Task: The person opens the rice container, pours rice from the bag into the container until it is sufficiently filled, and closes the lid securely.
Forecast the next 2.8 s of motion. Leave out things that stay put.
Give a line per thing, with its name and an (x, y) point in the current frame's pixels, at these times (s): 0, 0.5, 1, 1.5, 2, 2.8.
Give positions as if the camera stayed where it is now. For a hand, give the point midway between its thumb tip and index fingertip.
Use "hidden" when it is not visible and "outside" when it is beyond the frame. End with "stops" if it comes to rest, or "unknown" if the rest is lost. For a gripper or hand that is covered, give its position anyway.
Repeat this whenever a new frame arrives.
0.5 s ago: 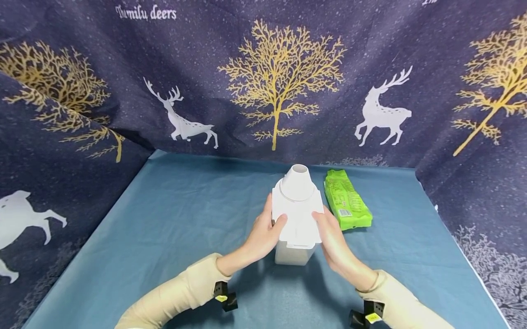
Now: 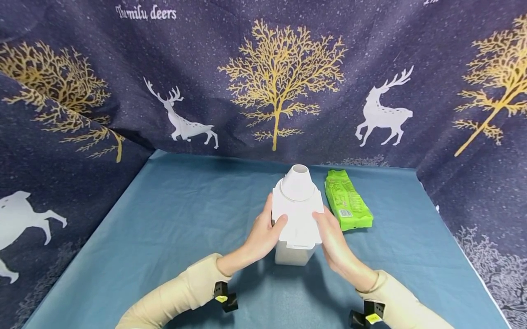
white rice container with cup lid: (296, 216) (297, 213) (296, 207) (297, 203) (296, 197) (297, 189)
left hand: (277, 203) (277, 199) (276, 194) (278, 189) (279, 183) (281, 175)
right hand: (311, 207) (311, 205) (309, 202) (309, 197) (310, 191) (312, 182)

